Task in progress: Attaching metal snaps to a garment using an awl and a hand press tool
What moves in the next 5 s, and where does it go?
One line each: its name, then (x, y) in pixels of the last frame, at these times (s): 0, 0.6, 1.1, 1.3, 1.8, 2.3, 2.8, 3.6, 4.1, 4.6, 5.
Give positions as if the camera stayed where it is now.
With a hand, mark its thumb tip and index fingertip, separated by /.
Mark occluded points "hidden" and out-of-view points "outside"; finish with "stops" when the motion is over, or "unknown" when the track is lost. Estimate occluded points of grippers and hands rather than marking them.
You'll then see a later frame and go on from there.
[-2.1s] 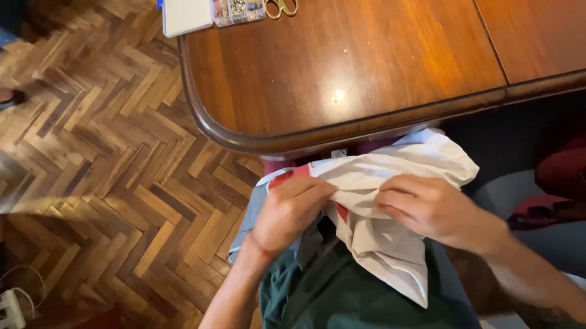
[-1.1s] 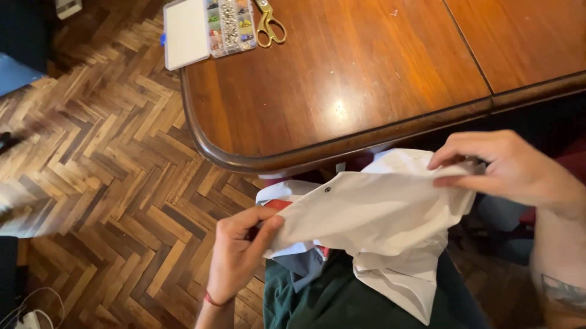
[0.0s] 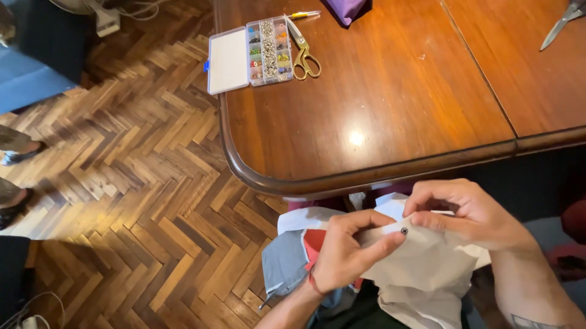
white shirt with red and blue panels: (403, 270) (389, 204) (347, 167) (351, 168) (347, 182) (346, 178) stops
yellow-handled seam ripper: (301, 15) (301, 15) (302, 15) (327, 44) (360, 157) (360, 162) (367, 161) (365, 164) (364, 164) (359, 162) (351, 159)
small black button: (404, 230) (384, 204) (343, 161) (327, 144) hidden hidden hidden hidden hidden hidden hidden
left hand: (402, 236)/(397, 234) (382, 206)/(376, 201) (338, 172)/(332, 175) (328, 145)/(325, 150) (333, 145)/(330, 145) (337, 149)/(334, 147) (339, 150)/(339, 149) (338, 150)/(338, 153) stops
right hand: (411, 218)/(411, 224) (326, 37)/(319, 26) (299, 19)/(302, 15) (328, 50)/(324, 48) (353, 160)/(357, 157) (351, 161)/(352, 160) (356, 162)/(357, 157) (356, 164)/(355, 159) (355, 165)/(356, 159) (352, 162)/(350, 157) (351, 158)/(348, 158)

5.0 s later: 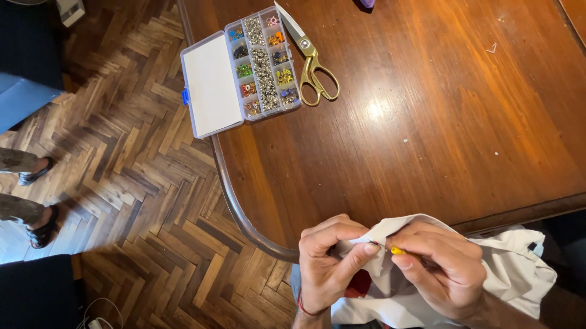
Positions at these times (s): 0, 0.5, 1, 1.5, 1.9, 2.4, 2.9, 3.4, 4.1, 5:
white shirt with red and blue panels: (394, 288) (401, 291) (404, 307) (408, 307) (413, 300) (393, 283) (386, 278) (388, 281) (392, 283) (405, 293)
yellow-handled seam ripper: (397, 250) (455, 223) (452, 236) (444, 212) (442, 198) (400, 250) (393, 253) (397, 255) (398, 252) (434, 199)
small black button: hidden (380, 256) (365, 274) (368, 275) (372, 248) (354, 237) (352, 236) (358, 237) (364, 237) (359, 252)
left hand: (377, 243)/(374, 242) (381, 252)/(377, 241) (380, 265)/(363, 254) (370, 258)/(372, 252) (376, 244)/(372, 238) (358, 235)/(355, 236) (361, 237)/(355, 241) (363, 236)/(357, 242) (367, 234)/(360, 240) (364, 235)/(361, 234)
right hand: (398, 258)/(391, 244) (416, 251)/(441, 244) (391, 256)/(439, 253) (395, 249)/(437, 235) (395, 229)/(439, 218) (404, 261)/(384, 244) (392, 261)/(393, 254) (398, 262)/(397, 252) (397, 262)/(398, 251) (383, 228)/(424, 220)

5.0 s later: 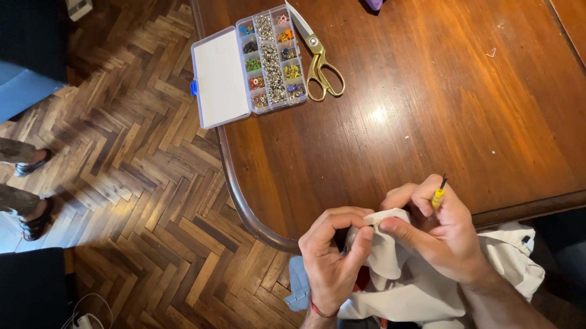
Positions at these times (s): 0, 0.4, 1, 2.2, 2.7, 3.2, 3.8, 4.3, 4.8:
white shirt with red and blue panels: (407, 283) (398, 273) (442, 270) (414, 291) (412, 279) (453, 274) (446, 277) (439, 287) (418, 286)
yellow-handled seam ripper: (438, 195) (427, 267) (401, 286) (436, 268) (465, 203) (459, 194) (463, 177) (466, 181) (465, 181)
small black button: (367, 238) (365, 244) (368, 265) (379, 268) (346, 226) (370, 136) (392, 54) stops
left hand: (369, 226)/(367, 226) (364, 246)/(358, 256) (366, 272)/(364, 277) (378, 270)/(375, 271) (349, 220)/(344, 231) (387, 63)/(380, 64) (428, 227)/(422, 224) (382, 245)/(383, 236) (265, 252)/(261, 243)
right hand: (387, 222)/(427, 215) (424, 271)/(413, 260) (394, 287)/(392, 282) (434, 276)/(420, 277) (418, 239)/(459, 227) (408, 231)/(460, 216) (422, 215)/(460, 203) (419, 215)/(464, 208) (428, 220)/(461, 205)

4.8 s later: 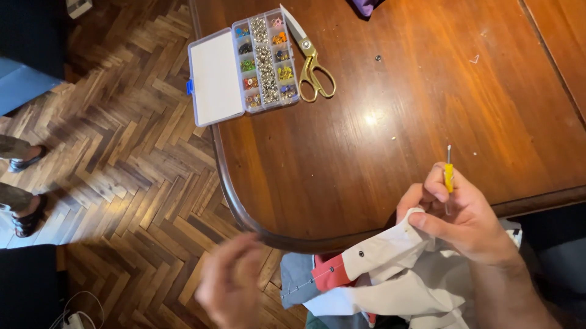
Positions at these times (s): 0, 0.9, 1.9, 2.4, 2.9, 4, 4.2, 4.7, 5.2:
white shirt with red and blue panels: (403, 279) (415, 250) (423, 230) (421, 229) (422, 230) (417, 267) (415, 266) stops
yellow-handled seam ripper: (449, 177) (450, 248) (422, 255) (412, 249) (411, 249) (439, 216) (434, 230) (433, 234) (426, 195)
left hand: (256, 246)/(252, 237) (376, 224)/(379, 224) (378, 232)/(374, 229) (379, 235)/(367, 239) (374, 233)/(365, 237) (375, 225)/(371, 222) (372, 226)/(369, 221) (367, 231)/(367, 228) (376, 239)/(366, 222)
right hand: (413, 215)/(445, 201) (456, 260)/(438, 264) (419, 259)/(398, 248) (409, 253)/(383, 237) (407, 254)/(382, 236) (384, 229)/(431, 233) (384, 231)/(424, 237) (386, 239)/(424, 241) (384, 227)/(423, 218)

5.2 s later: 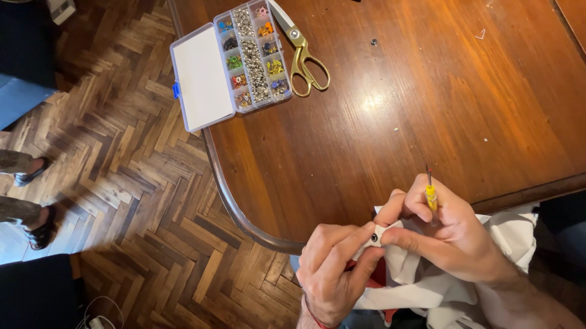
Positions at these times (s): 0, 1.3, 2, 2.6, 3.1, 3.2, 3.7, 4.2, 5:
white shirt with red and blue panels: (421, 279) (413, 284) (412, 289) (419, 294) (420, 294) (420, 294) (421, 292) stops
yellow-handled seam ripper: (431, 196) (440, 264) (431, 258) (415, 261) (413, 261) (420, 257) (415, 257) (416, 261) (411, 252)
left hand: (380, 247)/(368, 230) (384, 255)/(380, 250) (388, 261)/(382, 258) (392, 269)/(385, 262) (391, 269)/(384, 264) (390, 266)/(383, 264) (393, 264)/(386, 266) (396, 277)/(389, 266) (393, 271)/(389, 253)
right hand: (387, 234)/(429, 221) (422, 268)/(422, 266) (416, 266)/(438, 274) (420, 261)/(430, 275) (416, 266)/(418, 274) (413, 267)/(415, 271) (421, 263)/(414, 273) (423, 258)/(435, 283) (414, 254)/(440, 264)

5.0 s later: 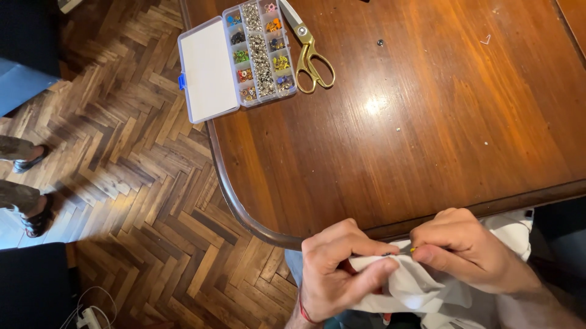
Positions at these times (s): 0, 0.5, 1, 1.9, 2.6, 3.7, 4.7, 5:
white shirt with red and blue panels: (426, 288) (431, 289) (431, 288) (424, 279) (415, 274) (411, 270) (405, 264) (405, 264)
yellow-handled seam ripper: (413, 249) (422, 250) (430, 249) (423, 235) (416, 236) (453, 217) (430, 213) (429, 232)
left hand: (395, 264)/(392, 247) (408, 264)/(402, 252) (404, 269)/(404, 262) (394, 233)/(388, 224) (397, 231)/(385, 228) (378, 210)/(370, 202) (386, 211)/(378, 207) (383, 203)/(374, 207)
right hand: (417, 250)/(441, 262) (428, 247)/(448, 262) (425, 258)/(435, 265) (413, 245)/(408, 230) (408, 245)/(407, 225) (417, 234)/(420, 213) (415, 227)/(418, 201) (419, 244)/(417, 213)

